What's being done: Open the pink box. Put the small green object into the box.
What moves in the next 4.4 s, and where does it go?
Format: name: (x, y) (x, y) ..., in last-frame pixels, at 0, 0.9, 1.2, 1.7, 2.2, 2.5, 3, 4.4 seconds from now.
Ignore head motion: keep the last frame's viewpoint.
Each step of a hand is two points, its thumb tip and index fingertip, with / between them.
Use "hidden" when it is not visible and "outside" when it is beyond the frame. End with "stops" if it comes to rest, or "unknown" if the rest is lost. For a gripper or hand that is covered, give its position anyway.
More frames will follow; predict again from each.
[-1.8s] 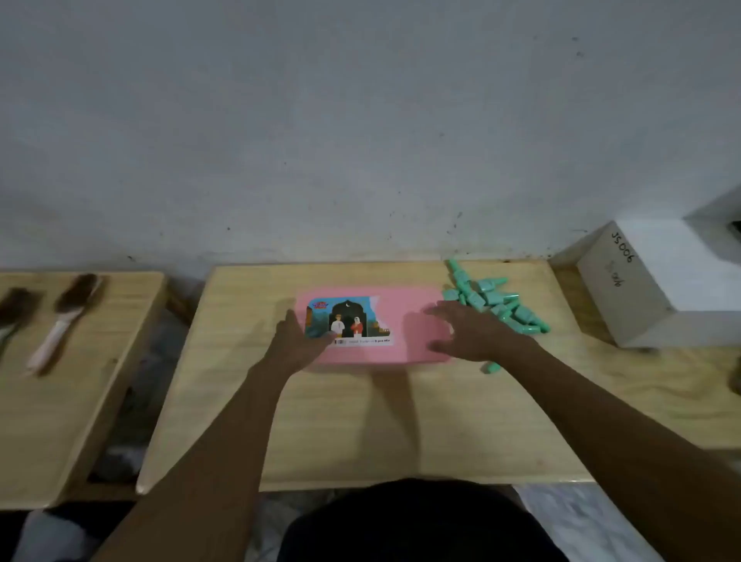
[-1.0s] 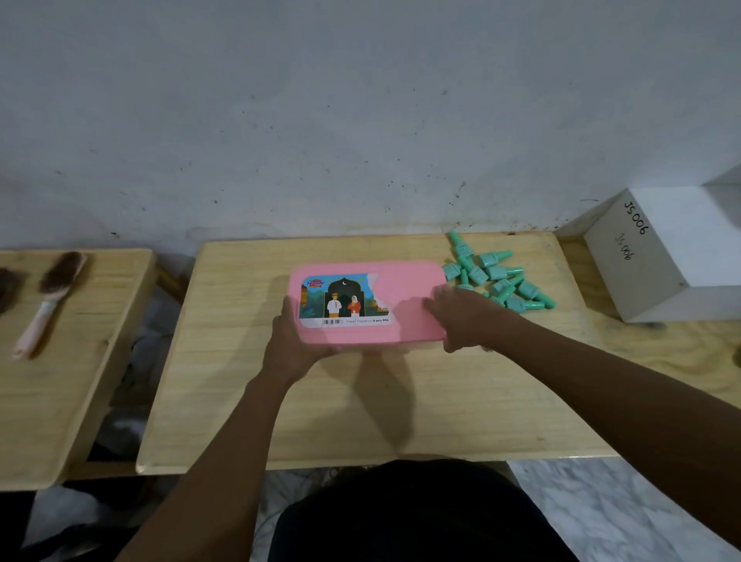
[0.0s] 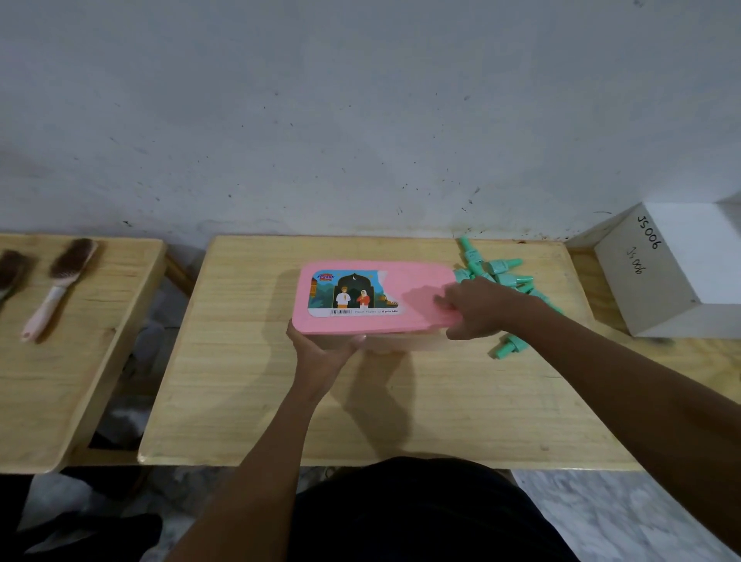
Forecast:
pink lid with picture label: (376, 298) (374, 298) (372, 299) (373, 275) (385, 243) (332, 229) (262, 254) (259, 325)
clear plastic box: (377, 341) (380, 341) (378, 342) (375, 316) (382, 305) stops
left hand: (364, 340)/(309, 313) (380, 341)/(316, 314) (380, 342)/(306, 318) (372, 337)/(302, 333) (295, 312)/(302, 318) (295, 311)/(301, 316) (245, 279)/(250, 265) (298, 300)/(291, 303)
right hand: (444, 326)/(444, 307) (444, 332)/(438, 299) (441, 336)/(434, 295) (446, 284)/(431, 273) (443, 219)/(427, 218) (393, 206)/(379, 201) (303, 305)/(293, 264) (361, 342)/(352, 332)

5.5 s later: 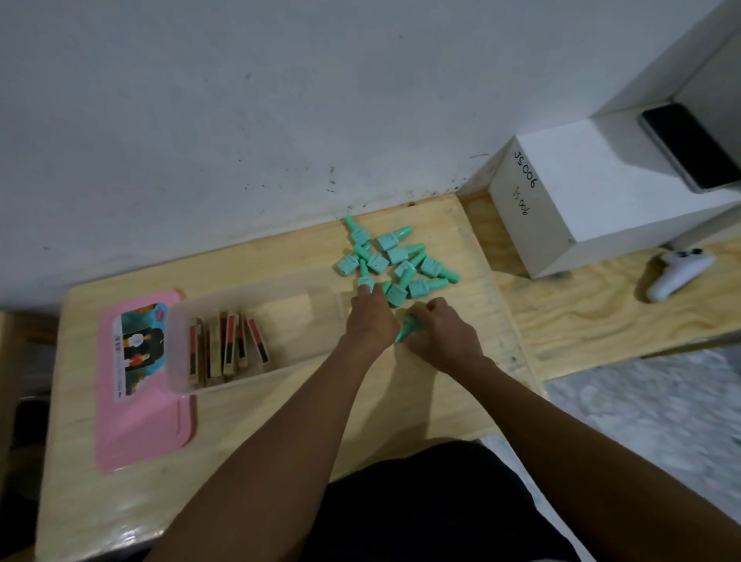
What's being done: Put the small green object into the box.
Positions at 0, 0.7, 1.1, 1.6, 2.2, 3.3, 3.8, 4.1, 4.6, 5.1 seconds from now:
small green nail polish bottle: (409, 327) (429, 303) (420, 285) (318, 278) (318, 287) stops
small green nail polish bottle: hidden (388, 290) (378, 263) (278, 285) (297, 287) (308, 285) stops
small green nail polish bottle: (398, 292) (398, 292) (398, 292) (398, 292) (398, 292) (398, 292) (398, 292) (398, 292) (415, 282) (376, 262)
small green nail polish bottle: (424, 287) (424, 287) (424, 287) (424, 287) (424, 287) (424, 287) (424, 287) (424, 287) (438, 287) (419, 261)
left hand: (390, 317)/(377, 286) (384, 301)/(382, 296) (390, 267)/(388, 268) (278, 283)/(274, 280) (301, 289)/(297, 278) (310, 293)/(302, 289) (309, 290)/(297, 291) (405, 278)/(401, 273) (417, 285)/(407, 283) (381, 270)/(379, 266)
right hand: (403, 338)/(408, 309) (426, 302)/(427, 304) (422, 269)/(415, 280) (316, 275)/(324, 267) (322, 285)/(326, 272) (395, 288)/(400, 275) (434, 300)/(443, 278) (446, 289)/(448, 280) (451, 289)/(453, 280) (432, 253)/(430, 244)

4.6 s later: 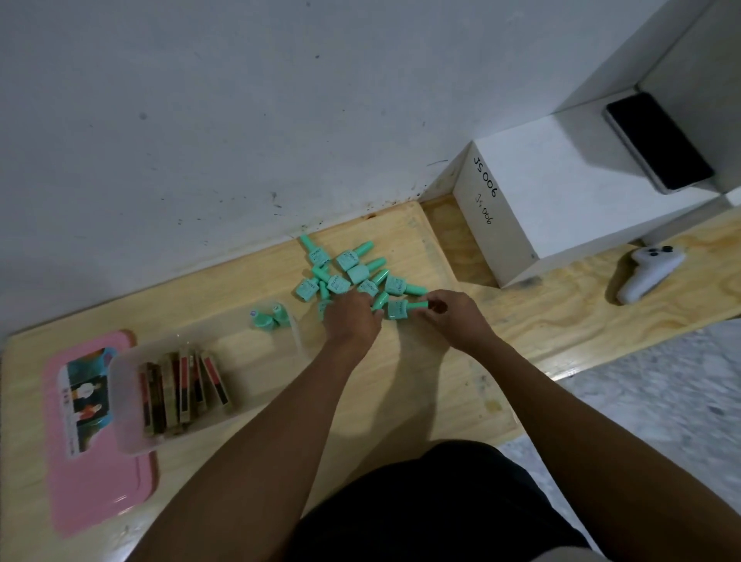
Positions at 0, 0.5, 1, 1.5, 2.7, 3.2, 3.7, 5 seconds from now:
small green nail polish bottle: (379, 302) (329, 294) (226, 340) (251, 333) (262, 327) stops
small green nail polish bottle: (402, 308) (374, 292) (276, 320) (273, 327) (279, 323) stops
small green nail polish bottle: (370, 286) (370, 286) (370, 286) (370, 286) (370, 286) (378, 275) (377, 274) (243, 342)
small green nail polish bottle: (399, 286) (399, 286) (399, 286) (399, 286) (399, 286) (399, 287) (407, 287) (278, 336)
left hand: (381, 307)/(371, 303) (335, 303)/(334, 297) (237, 341)/(230, 334) (257, 337)/(256, 326) (333, 313)/(333, 309) (379, 274)/(371, 266) (380, 273)/(371, 271) (248, 350)/(240, 339)
right hand: (415, 309)/(419, 297) (387, 283)/(385, 271) (269, 323)/(266, 306) (288, 329)/(285, 316) (413, 305)/(416, 290) (418, 291)/(418, 282) (424, 281)/(423, 281) (284, 338)/(285, 328)

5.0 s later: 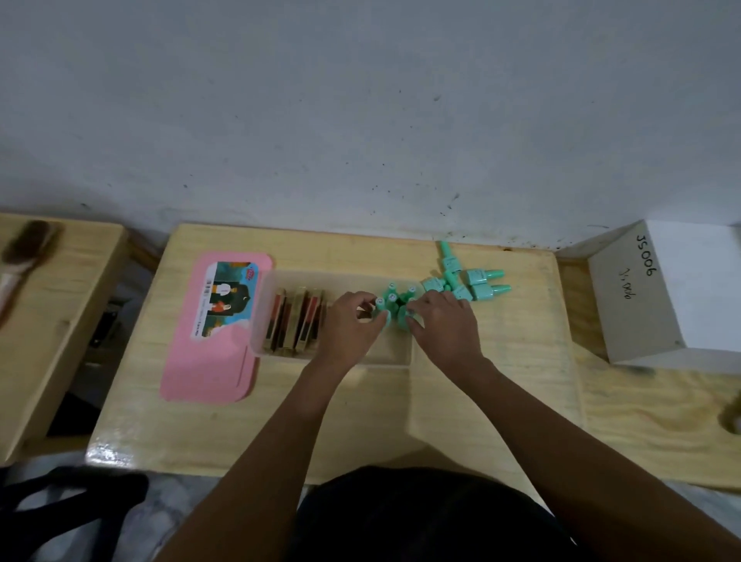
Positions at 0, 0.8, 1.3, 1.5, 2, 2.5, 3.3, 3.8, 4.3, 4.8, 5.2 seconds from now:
small green nail polish bottle: (433, 285) (433, 285) (433, 285) (433, 285) (437, 281) (441, 276) (398, 279) (382, 318) (386, 323) (391, 325) (391, 326)
small green nail polish bottle: (460, 292) (460, 292) (460, 292) (460, 292) (458, 281) (456, 282) (440, 310) (408, 328) (403, 327) stops
left hand: (385, 313)/(379, 302) (392, 321)/(390, 308) (397, 314)/(387, 301) (421, 289)/(416, 281) (440, 283)/(433, 281) (439, 282)/(441, 275) (400, 272)/(402, 271) (385, 321)/(383, 318) (386, 331)/(391, 326) (388, 335)/(395, 326) (388, 337)/(394, 329)
right hand: (411, 318)/(413, 310) (412, 320)/(414, 309) (468, 319)/(470, 310) (485, 314)/(488, 301) (463, 282)/(465, 286) (459, 281)/(457, 282) (436, 313)/(440, 309) (411, 335)/(409, 326) (409, 331)/(412, 327) (415, 330)/(420, 328) (410, 330)/(418, 319)

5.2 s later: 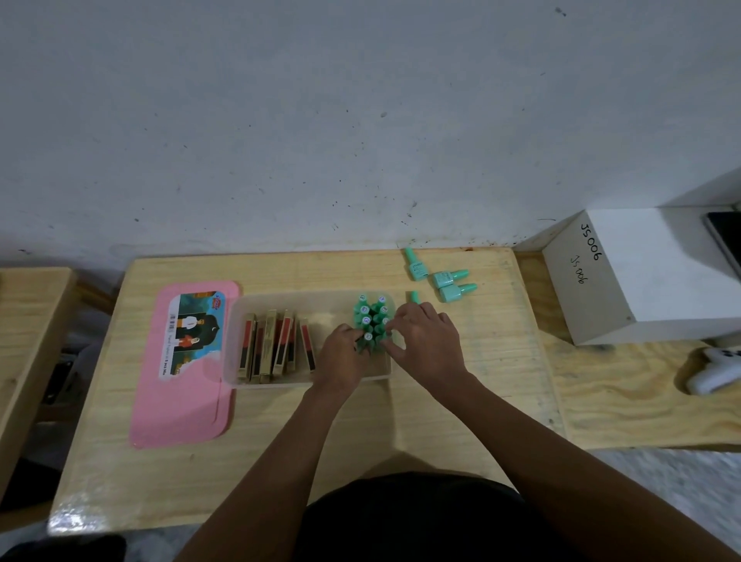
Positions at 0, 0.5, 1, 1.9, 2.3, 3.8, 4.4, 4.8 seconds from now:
small green nail polish bottle: (415, 298) (415, 298) (419, 302) (427, 309) (369, 323) (367, 348) stops
small green nail polish bottle: (454, 292) (454, 292) (445, 298) (463, 293) (413, 330) (384, 347) stops
left hand: (366, 349)/(371, 340) (381, 308)/(377, 299) (426, 292)/(401, 281) (434, 289)/(428, 286) (371, 308)/(367, 303) (372, 354)/(368, 344) (375, 351)/(363, 340) (412, 272)/(405, 275)
right hand: (386, 339)/(392, 327) (475, 319)/(473, 318) (477, 291)/(467, 280) (487, 277)/(480, 285) (419, 319)/(424, 327) (387, 349)/(391, 342) (394, 340)/(402, 333) (466, 284)/(463, 288)

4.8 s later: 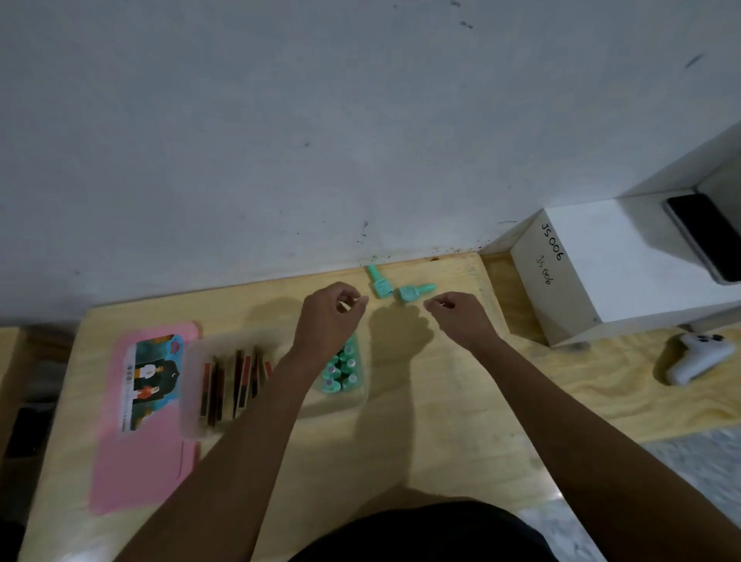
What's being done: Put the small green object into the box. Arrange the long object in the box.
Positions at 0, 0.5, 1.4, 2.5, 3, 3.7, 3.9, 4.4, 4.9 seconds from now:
small green nail polish bottle: (381, 285) (381, 279) (375, 285) (311, 388) (318, 394) (331, 394) (332, 395) (330, 400) (329, 405)
small green nail polish bottle: (412, 292) (411, 295) (413, 296) (348, 391) stops
long gold and red lipstick carton: (267, 371) (267, 371) (267, 371) (267, 371) (267, 371) (267, 371) (267, 371) (267, 371) (236, 365)
left hand: (366, 297)/(360, 301) (383, 267)/(367, 281) (377, 267)/(370, 274) (317, 386)/(305, 386) (327, 398)/(317, 400) (346, 400)/(328, 400) (344, 402)/(325, 398) (183, 377)/(170, 372) (182, 394)/(187, 396)
right hand: (427, 300)/(427, 303) (425, 277)/(435, 298) (424, 272)/(425, 281) (347, 393)/(354, 383) (350, 391)/(357, 383) (363, 386)/(362, 383) (365, 384)/(363, 374) (283, 383)/(280, 375) (212, 391)/(235, 382)

